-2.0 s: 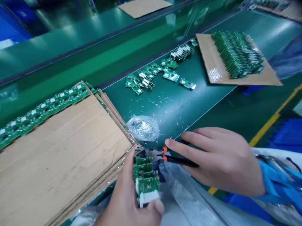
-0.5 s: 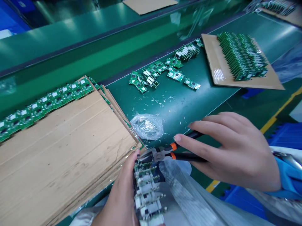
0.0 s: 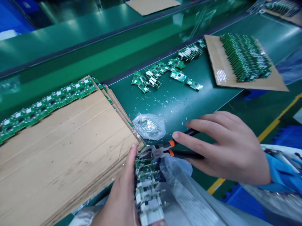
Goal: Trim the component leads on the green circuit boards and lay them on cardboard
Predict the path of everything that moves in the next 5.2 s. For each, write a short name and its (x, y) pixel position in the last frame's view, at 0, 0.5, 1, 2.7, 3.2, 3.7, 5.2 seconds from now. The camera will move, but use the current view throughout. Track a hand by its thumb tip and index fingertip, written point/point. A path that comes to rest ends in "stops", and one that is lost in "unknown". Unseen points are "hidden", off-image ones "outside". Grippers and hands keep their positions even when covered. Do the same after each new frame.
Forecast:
orange and black cutting pliers: (167, 149) (166, 148) (165, 149) (174, 161) (186, 129) (174, 106) hidden
bunch of green circuit boards: (149, 190) (149, 189) (150, 179) (150, 198) (140, 197) (131, 197) outside
left hand: (150, 193)/(123, 144) (154, 209)/(122, 149) (159, 197)/(124, 145) (133, 149)/(133, 135) unknown
right hand: (181, 148)/(175, 135) (182, 146)/(173, 133) (180, 148)/(171, 136) (196, 154)/(180, 142) (192, 135)/(186, 114) (178, 116)/(178, 99) outside

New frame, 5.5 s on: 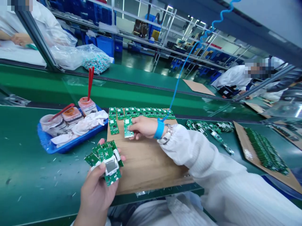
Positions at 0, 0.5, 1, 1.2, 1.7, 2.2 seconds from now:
bunch of green circuit boards: (106, 161) (99, 167) (115, 160) (125, 159) (155, 162) (172, 160)
green circuit board: hidden hidden (127, 171) (138, 172) (176, 175) (190, 172)
left hand: (108, 161)/(101, 141) (101, 167)/(95, 147) (125, 159)/(108, 142) (137, 159)/(118, 142) (176, 168)/(147, 145) (199, 171)/(161, 146)
right hand: (128, 130)/(131, 130) (125, 128)/(124, 125) (124, 172)/(123, 153) (135, 174)/(133, 148) (179, 165)/(174, 157) (187, 159)/(186, 154)

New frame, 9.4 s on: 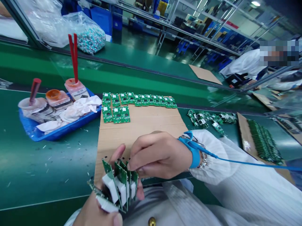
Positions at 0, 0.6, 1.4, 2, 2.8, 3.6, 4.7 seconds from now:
bunch of green circuit boards: (116, 185) (134, 187) (119, 180) (122, 178) (148, 190) (166, 198) hidden
green circuit board: (134, 184) (161, 190) (135, 113) (133, 113) (134, 110) stops
left hand: (119, 204)/(117, 145) (140, 217)/(144, 164) (124, 194)/(118, 152) (129, 192)/(121, 149) (153, 213)/(152, 162) (176, 218)/(170, 193) unknown
right hand: (140, 166)/(133, 173) (166, 180)/(172, 180) (134, 105)/(133, 106) (140, 117)/(138, 118) (179, 186)/(172, 183) (197, 206)/(195, 197) (218, 155)/(222, 142)

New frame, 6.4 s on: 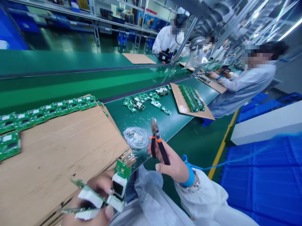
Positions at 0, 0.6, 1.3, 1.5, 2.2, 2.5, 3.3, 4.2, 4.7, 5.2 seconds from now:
orange and black cutting pliers: (156, 136) (146, 154) (142, 151) (142, 151) (162, 128) (154, 126) hidden hidden hidden hidden
bunch of green circuit boards: (101, 193) (114, 188) (115, 185) (119, 180) (131, 174) (106, 210) outside outside outside outside
green circuit board: (120, 180) (125, 162) (126, 161) (128, 160) (140, 161) (124, 199) outside (36, 142) (24, 144) (24, 144)
left hand: (112, 201)/(108, 193) (121, 183)/(121, 178) (123, 183)/(121, 177) (126, 181)/(124, 174) (138, 181)/(139, 177) (113, 224)/(112, 215) unknown
right hand: (155, 168)/(150, 139) (159, 158)/(151, 139) (155, 154)/(149, 141) (157, 153)/(150, 142) (166, 143)/(166, 128) (155, 135)/(156, 121) outside (45, 151)/(36, 141) outside outside/(8, 219)

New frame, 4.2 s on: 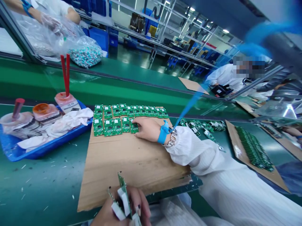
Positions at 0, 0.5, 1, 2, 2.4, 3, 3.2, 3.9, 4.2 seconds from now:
bunch of green circuit boards: (124, 201) (122, 189) (123, 182) (121, 189) (135, 185) (146, 201) (146, 198) (144, 194) (150, 193)
green circuit board: hidden (141, 197) (159, 185) (141, 125) stops
green circuit board: hidden hidden hidden hidden (141, 183) (162, 158) (152, 133) (149, 127) (149, 123)
left hand: outside/(137, 215) (136, 192)/(132, 182) (144, 183)/(138, 179) (146, 190)/(138, 186) (157, 193)/(151, 188) (168, 221)/(169, 201) (167, 216)/(166, 201) (164, 208)/(162, 199) (173, 209)/(168, 199)
right hand: (136, 134)/(131, 124) (150, 167)/(138, 159) (164, 168)/(163, 173) (144, 131)/(139, 126) (146, 141)/(139, 137) (164, 146)/(163, 149) (152, 125)/(148, 125) (148, 132)/(145, 125) (151, 140)/(142, 132)

